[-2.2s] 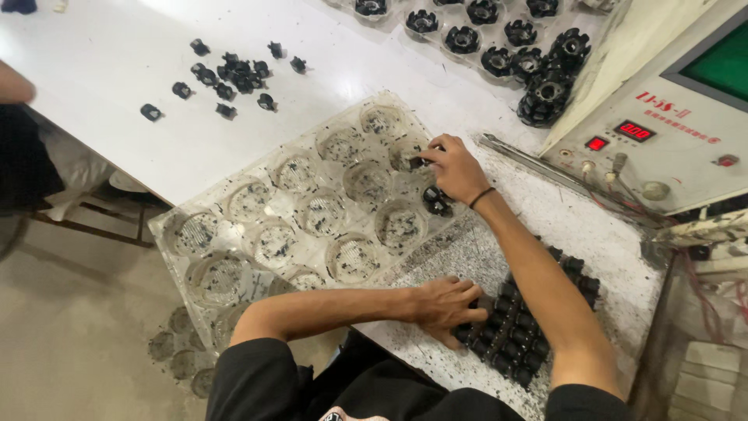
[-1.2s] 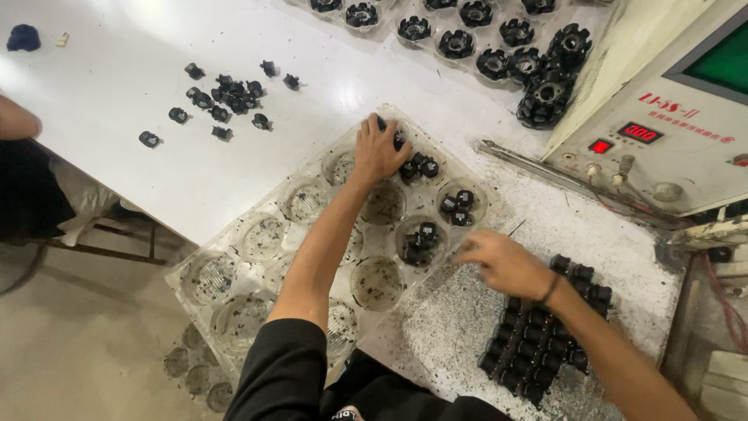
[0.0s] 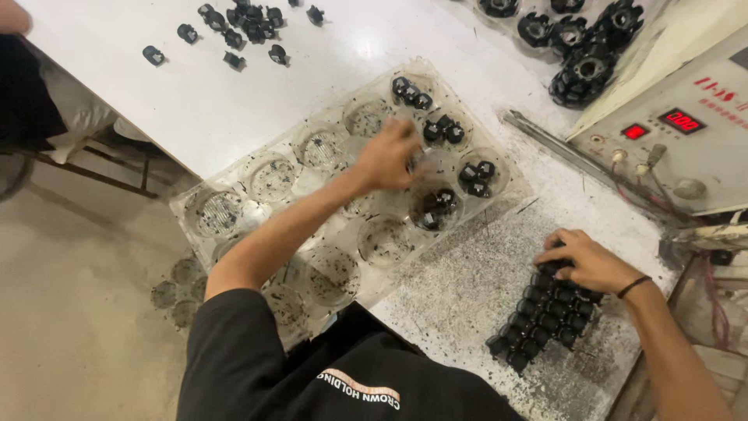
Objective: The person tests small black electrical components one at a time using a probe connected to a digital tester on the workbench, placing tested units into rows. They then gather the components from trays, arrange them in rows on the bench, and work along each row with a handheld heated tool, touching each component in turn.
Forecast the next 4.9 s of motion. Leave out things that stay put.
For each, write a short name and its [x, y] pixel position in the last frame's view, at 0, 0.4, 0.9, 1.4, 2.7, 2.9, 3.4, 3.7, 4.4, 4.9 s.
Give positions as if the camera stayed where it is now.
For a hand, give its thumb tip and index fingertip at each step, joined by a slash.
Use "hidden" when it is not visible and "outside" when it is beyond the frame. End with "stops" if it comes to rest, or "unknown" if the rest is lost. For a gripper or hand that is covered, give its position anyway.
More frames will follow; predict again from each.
trio of small black coils: [411, 160] [424, 132] stops
trio of small black coils: [552, 264] [404, 232] [413, 207] stops
trio of small black coils: hidden [382, 118] [410, 96] [412, 95] [410, 96] [410, 95] [395, 93] stops
trio of small black coils: hidden hidden [530, 306] [396, 169] [381, 163] stops
trio of small black coils: hidden hidden hidden hidden hidden hidden hidden [549, 261] [335, 197] [335, 197]
left hand: [432, 175]/[415, 158] [410, 137]/[391, 110] [441, 110]/[419, 88] [443, 108]/[422, 84] [440, 109]/[421, 86] [441, 105]/[422, 83] [511, 303]/[530, 276] [532, 354]/[553, 337] [498, 365]/[507, 334] [488, 375]/[505, 334]
right hand: [554, 279]/[535, 260] [425, 246]/[403, 237] [534, 322]/[514, 303] [437, 189]/[419, 180] [415, 269]/[386, 253] [549, 296]/[518, 283] [540, 306]/[523, 300] [534, 264]/[526, 247] [573, 272]/[546, 261] [591, 282]/[583, 266]

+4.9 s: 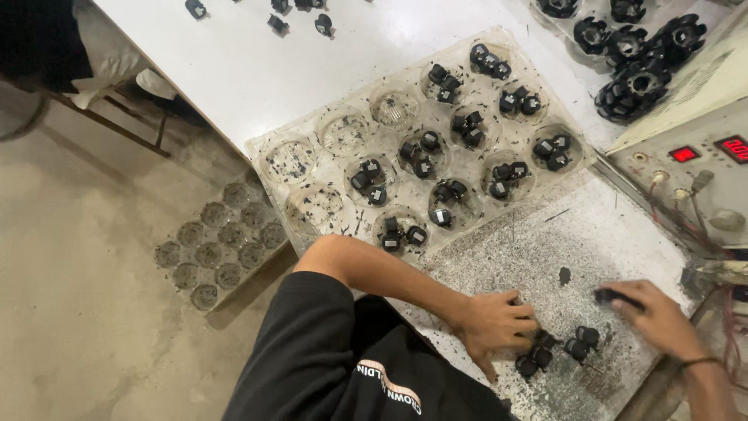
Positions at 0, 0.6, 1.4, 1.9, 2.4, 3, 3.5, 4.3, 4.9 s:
clear plastic tray with round cups: [421, 158] [421, 158] [421, 158] [421, 158] [421, 158] [419, 159] [406, 157] outside outside
trio of small black coils: [616, 298] [393, 106] stops
trio of small black coils: [532, 339] [445, 249] [335, 135] stops
trio of small black coils: hidden hidden [515, 360] [512, 328] [444, 284] [314, 198] stops
trio of small black coils: hidden hidden [544, 339] [579, 317] [461, 257] [342, 264] stops
left hand: [496, 377]/[517, 340] [486, 316]/[511, 309] [477, 296]/[491, 270] [503, 344]/[517, 324] [338, 219]/[332, 208] [302, 232]/[293, 201] [277, 226]/[276, 180] outside outside
right hand: [608, 301]/[601, 284] [465, 152]/[445, 143] [534, 352]/[530, 322] [558, 312]/[575, 300] [440, 266]/[456, 256] [512, 192]/[524, 185] [577, 126]/[592, 135] outside outside

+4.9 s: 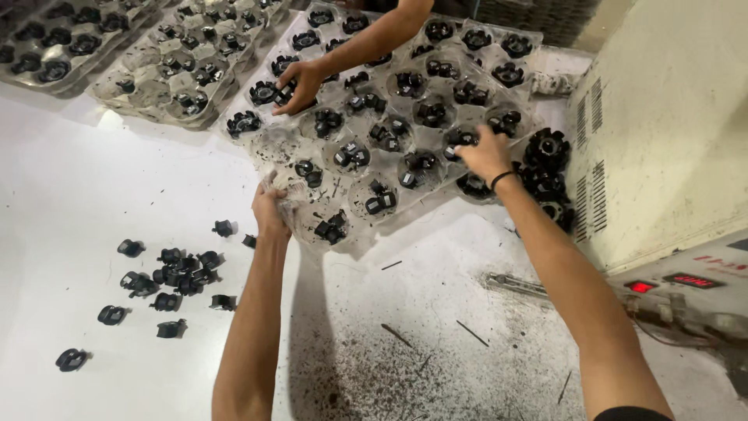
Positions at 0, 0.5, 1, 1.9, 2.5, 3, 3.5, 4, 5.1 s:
clear plastic tray with round cups: [392, 138] [417, 133] [446, 118] stops
bunch of small black coils: [178, 275] [178, 275] [178, 275] [196, 269] [296, 263] [390, 335] [515, 375] outside outside
left hand: [285, 184]/[278, 153] [344, 196]/[325, 167] [374, 214]/[351, 195] [182, 237]/[156, 218] [328, 248]/[320, 212] [406, 373]/[364, 297] [538, 395]/[512, 319] outside/[665, 398] outside/[570, 412]
right hand: [455, 141]/[486, 117] [453, 127]/[477, 103] [425, 295]/[419, 264] [436, 318]/[429, 289] [428, 316]/[426, 280] [381, 322]/[378, 274] [493, 344]/[498, 310] outside/[660, 388] outside

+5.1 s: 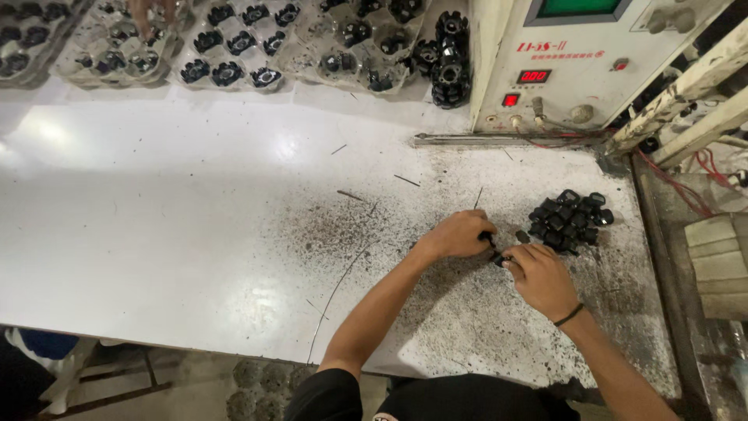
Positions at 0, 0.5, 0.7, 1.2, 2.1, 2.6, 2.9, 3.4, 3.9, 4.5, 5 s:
small black coil: [500, 260] [484, 250] [488, 252] [490, 245] [482, 248] [480, 251] [478, 248] [477, 246] [476, 251] [482, 250] [482, 250]
small black coil: hidden hidden hidden hidden hidden hidden [501, 286] [476, 279] [474, 278] [481, 280] [481, 280]
small black coil: hidden hidden hidden hidden hidden hidden [527, 235] [526, 234] [478, 292] stops
left hand: [486, 241]/[494, 229] [486, 235]/[500, 228] [485, 237]/[499, 231] [488, 253]/[501, 233] [479, 254]/[496, 243] [480, 278]/[494, 243] [476, 276]/[490, 245] [473, 277]/[493, 237] [469, 285]/[490, 241] [437, 386]/[447, 412] [434, 388]/[441, 408]
right hand: [510, 265]/[510, 257] [489, 254]/[493, 254] [493, 257]/[499, 260] [523, 279]/[520, 263] [482, 277]/[486, 274] [532, 243]/[535, 227] [498, 295]/[507, 284] [516, 243]/[529, 235] [477, 303]/[483, 296] [586, 364]/[586, 357] [594, 372]/[599, 366]

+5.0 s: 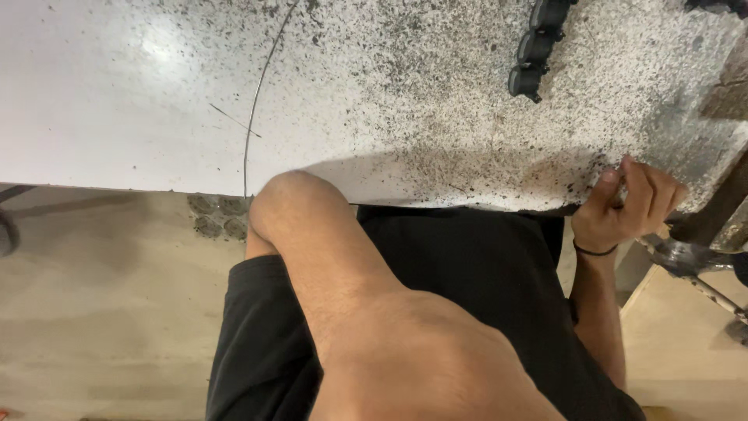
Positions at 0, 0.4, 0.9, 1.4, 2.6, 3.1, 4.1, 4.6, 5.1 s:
small black coil: hidden hidden hidden outside [569, 103] [569, 107] [575, 99] stops
small black coil: hidden hidden hidden hidden [627, 67] [494, 127] [500, 122] [501, 119] [511, 122]
small black coil: hidden hidden hidden hidden outside outside [481, 144] [487, 142] [497, 146]
left hand: outside outside outside [598, 119]/[623, 88] [494, 108]/[508, 94] [480, 112]/[495, 104] [473, 128]/[488, 121] [468, 154]/[477, 148] outside
right hand: [616, 168]/[624, 159] [616, 168]/[624, 157] [629, 156]/[637, 148] [669, 12]/outside [601, 72]/[632, 57] [484, 140]/[497, 141] [470, 163]/[485, 161] outside outside

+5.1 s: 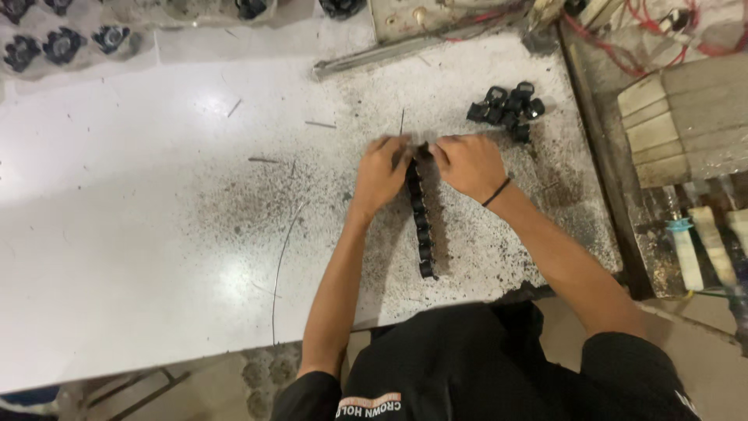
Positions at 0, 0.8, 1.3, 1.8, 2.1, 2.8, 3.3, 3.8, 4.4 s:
small black coil: hidden [443, 180] [437, 163] [435, 163] [433, 165] [434, 171] stops
small black coil: hidden [488, 142] [481, 159] [460, 184] [440, 181] [437, 185] stops
small black coil: hidden [495, 94] [495, 94] [495, 94] [495, 94] [440, 202] stops
small black coil: hidden hidden hidden hidden hidden hidden [487, 165] [443, 218] [440, 217]
small black coil: hidden hidden hidden hidden hidden [527, 141] [527, 141] [527, 141] [522, 156]
left hand: [409, 153]/[410, 140] [430, 152]/[444, 140] [433, 172]/[450, 145] [435, 170]/[448, 144] [434, 172]/[448, 151] [435, 189]/[449, 158] [441, 209]/[453, 148] [438, 209]/[449, 155] [442, 213]/[456, 148]
right hand: [441, 144]/[446, 143] [448, 179]/[455, 182] [481, 160]/[479, 157] [469, 187]/[468, 184] [454, 163]/[462, 168] [451, 214]/[451, 209] [490, 172]/[494, 161] [447, 231]/[449, 227] [514, 162]/[525, 148]

